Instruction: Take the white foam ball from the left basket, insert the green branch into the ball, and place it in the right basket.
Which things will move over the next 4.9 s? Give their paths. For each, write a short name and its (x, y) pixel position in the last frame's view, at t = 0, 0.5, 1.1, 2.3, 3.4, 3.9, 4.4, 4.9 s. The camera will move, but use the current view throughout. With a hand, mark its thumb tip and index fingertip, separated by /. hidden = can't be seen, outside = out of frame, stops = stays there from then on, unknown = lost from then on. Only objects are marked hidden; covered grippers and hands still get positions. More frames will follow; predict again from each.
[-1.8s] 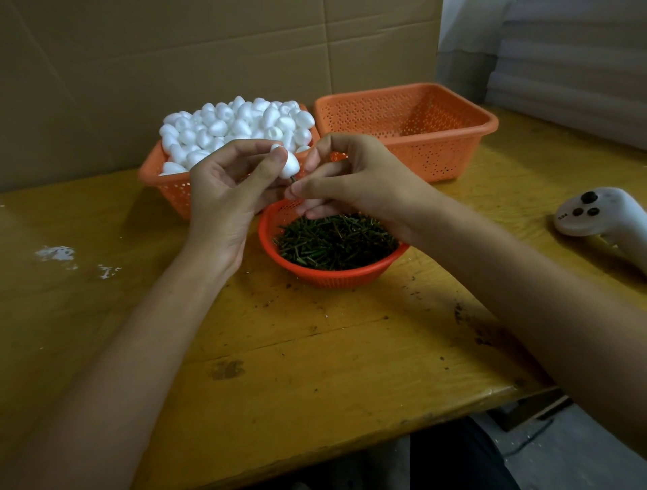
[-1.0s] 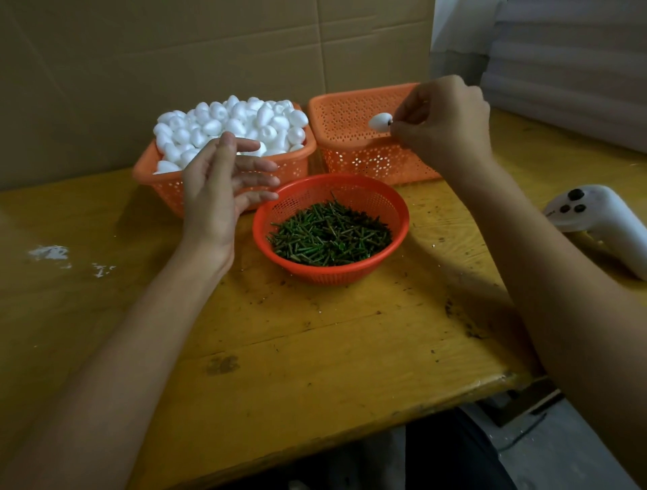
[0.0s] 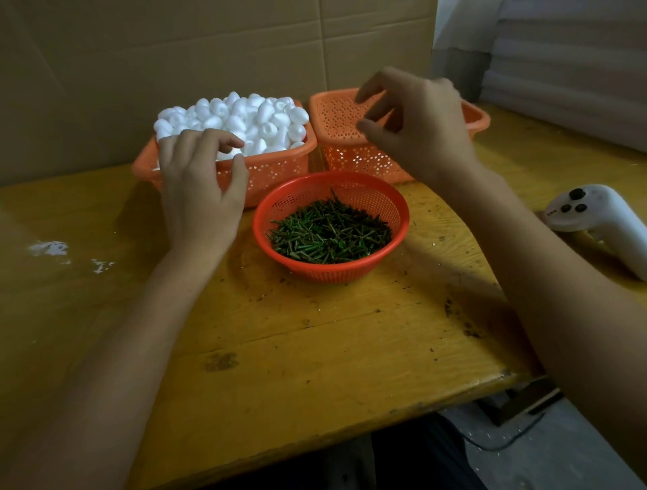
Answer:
white foam ball: hidden hidden hidden hidden hidden (202, 104) (231, 132) (252, 146)
left hand: (234, 153)/(237, 146) (245, 173)/(232, 151) (255, 174)/(237, 156) (246, 172)/(236, 160) (251, 166)/(245, 153) (221, 142)/(218, 115) (240, 138)/(219, 123) (259, 146)/(243, 124)
right hand: (360, 125)/(362, 103) (332, 172)/(322, 157) (329, 169)/(318, 155) (323, 162)/(314, 147) (322, 164)/(315, 147) (308, 215)/(315, 201) (321, 240)/(321, 232) (333, 221)/(318, 206)

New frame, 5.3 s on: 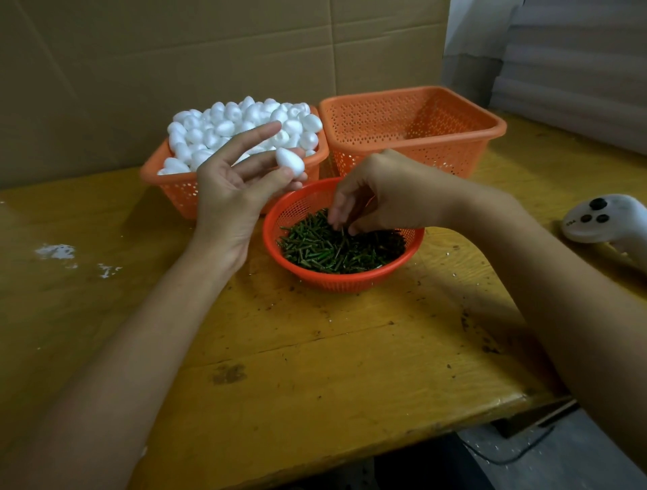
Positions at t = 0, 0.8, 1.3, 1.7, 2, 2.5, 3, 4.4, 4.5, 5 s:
white foam ball: (290, 162) (302, 174) (304, 175) (302, 176) (301, 178) (303, 176) (295, 168) (303, 178) stops
left hand: (294, 170)/(280, 131) (312, 186)/(302, 160) (313, 190)/(308, 163) (304, 187)/(305, 162) (304, 186)/(306, 162) (314, 188)/(305, 156) (305, 182)/(291, 158) (313, 196)/(300, 172) stops

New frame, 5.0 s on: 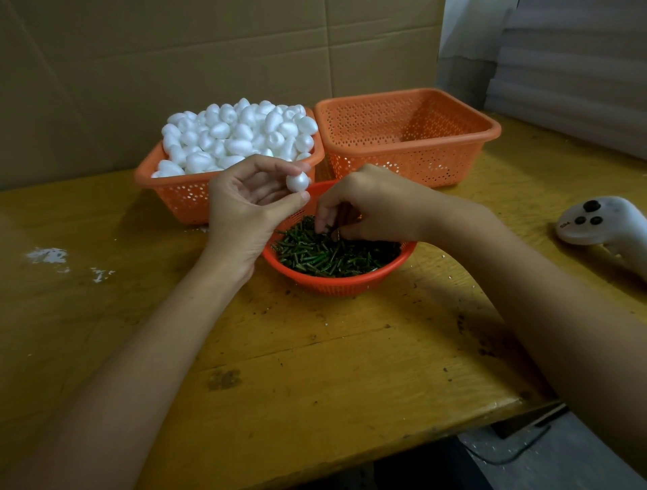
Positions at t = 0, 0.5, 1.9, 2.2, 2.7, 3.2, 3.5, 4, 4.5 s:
white foam ball: (297, 182) (303, 183) (300, 169) (301, 176) (300, 182) (299, 183) (297, 177) (302, 173) (316, 171)
left hand: (308, 201)/(295, 177) (312, 199)/(305, 174) (299, 170)/(302, 159) (306, 185)/(300, 169) (307, 191)/(298, 178) (305, 191)/(298, 178) (301, 185)/(304, 169) (306, 184)/(310, 167) (320, 177)/(320, 168)

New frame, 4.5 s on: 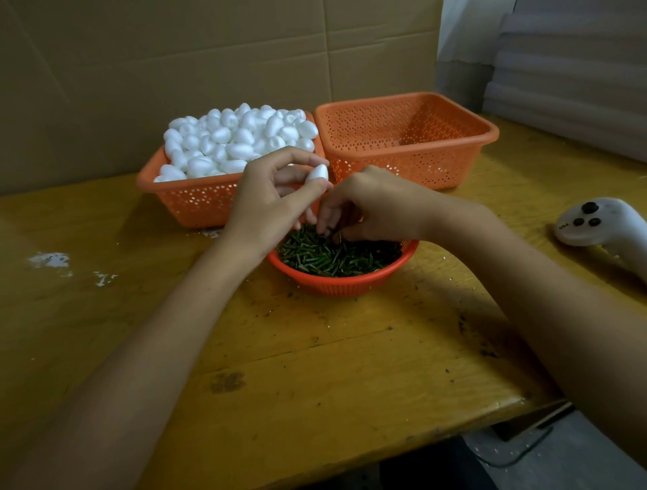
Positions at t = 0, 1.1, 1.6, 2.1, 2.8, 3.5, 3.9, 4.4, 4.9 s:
white foam ball: (317, 175) (313, 187) (312, 195) (309, 185) (311, 186) (313, 190) stops
left hand: (321, 180)/(321, 172) (318, 192)/(313, 178) (310, 189)/(310, 175) (316, 196)/(307, 173) (319, 201)/(308, 174) (318, 208)/(301, 166) (317, 209)/(297, 174) stops
right hand: (346, 235)/(321, 226) (339, 231)/(326, 221) (351, 225)/(332, 215) (361, 219)/(332, 215) (357, 220)/(334, 215) (349, 216)/(330, 213) (347, 220)/(334, 217) stops

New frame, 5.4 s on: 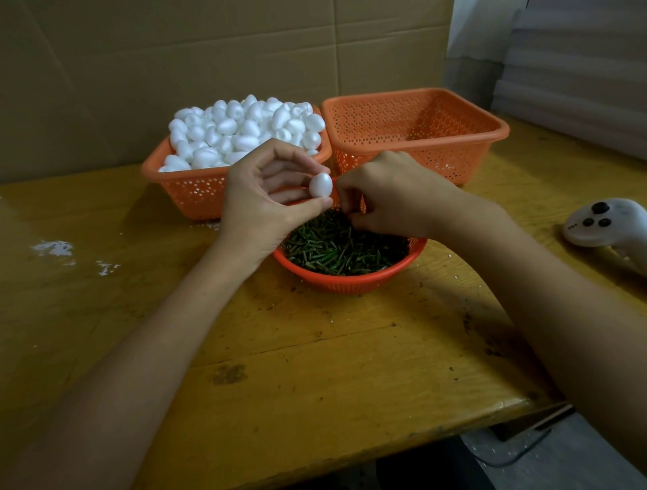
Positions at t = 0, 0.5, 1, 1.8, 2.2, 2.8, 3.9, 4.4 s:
white foam ball: (320, 186) (315, 176) (300, 165) (308, 173) (310, 175) (309, 174) (329, 184) (326, 180)
short green branch: hidden (335, 195) (329, 165) (329, 175) (327, 181) (327, 183) (337, 197) (335, 194)
left hand: (331, 204)/(307, 172) (324, 193)/(311, 164) (315, 178)/(290, 161) (320, 189)/(306, 166) (319, 192)/(307, 167) (320, 187)/(309, 161) (334, 195)/(319, 157) (330, 191)/(314, 163)
right hand: (354, 218)/(345, 210) (343, 193)/(328, 187) (348, 174)/(346, 161) (339, 186)/(338, 168) (335, 186)/(334, 166) (330, 190)/(341, 192) (331, 209)/(333, 204) (332, 204)/(335, 200)

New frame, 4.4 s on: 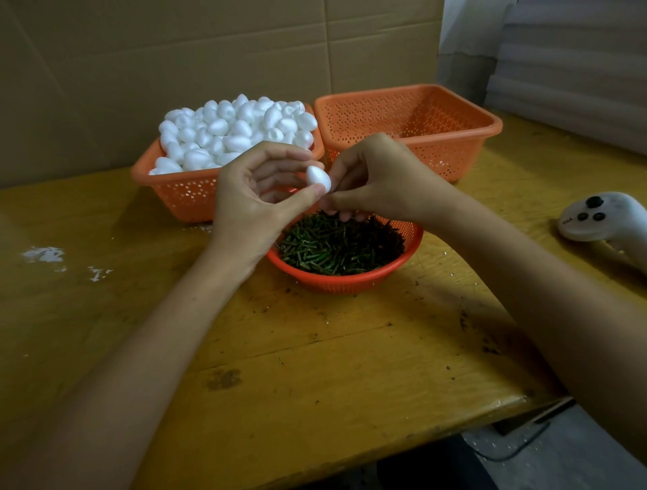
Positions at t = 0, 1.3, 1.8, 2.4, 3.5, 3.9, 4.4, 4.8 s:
white foam ball: (318, 180) (317, 146) (408, 107) (411, 127) hidden hidden hidden hidden
short green branch: (329, 193) (327, 163) (413, 121) (419, 129) hidden hidden hidden hidden
left hand: (323, 191)/(306, 163) (294, 158)/(284, 140) (207, 141)/(205, 125) (199, 152)/(190, 173) (219, 157)/(232, 154) (217, 152)/(230, 159) (228, 158)/(232, 171) (214, 148)/(204, 138)
right hand: (325, 204)/(329, 200) (329, 174)/(335, 178) (415, 123)/(420, 132) (420, 128)/(436, 130) (417, 79)/(432, 71) (399, 98)/(411, 87) (395, 103)/(407, 91) (395, 103)/(406, 92)

